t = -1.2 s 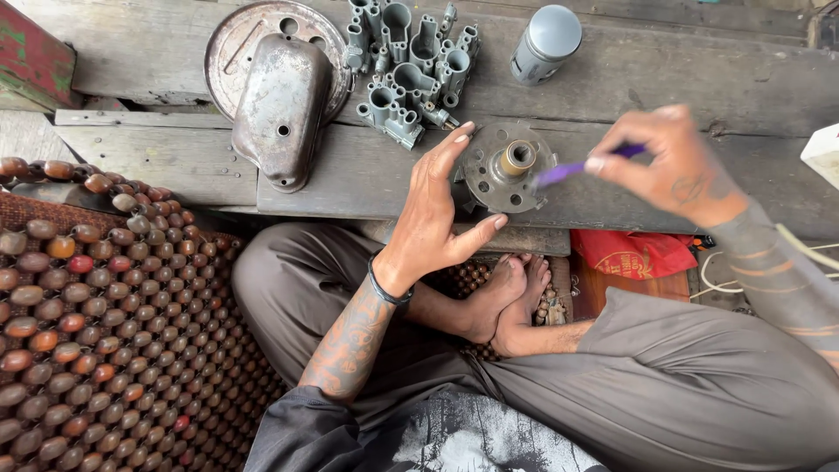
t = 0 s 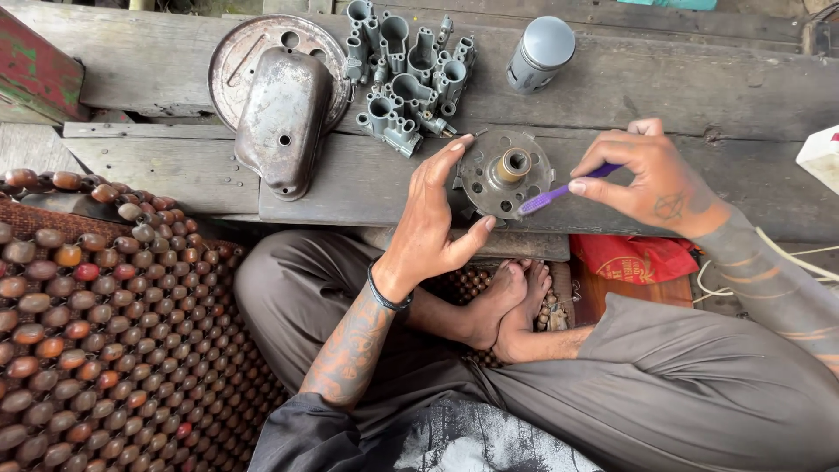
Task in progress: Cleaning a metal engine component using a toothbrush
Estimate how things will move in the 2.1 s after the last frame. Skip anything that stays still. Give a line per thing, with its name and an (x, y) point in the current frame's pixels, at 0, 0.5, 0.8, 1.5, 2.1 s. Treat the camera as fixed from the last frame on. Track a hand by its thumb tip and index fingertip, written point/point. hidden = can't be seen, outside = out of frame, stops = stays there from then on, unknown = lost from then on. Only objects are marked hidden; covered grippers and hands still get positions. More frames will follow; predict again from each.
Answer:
purple toothbrush: (569, 189) (579, 170) (572, 176) (571, 176) (580, 163)
left hand: (491, 223)/(462, 146) (486, 218)/(460, 146) (482, 217)/(460, 146) (474, 208)/(463, 147) (473, 205)/(464, 149)

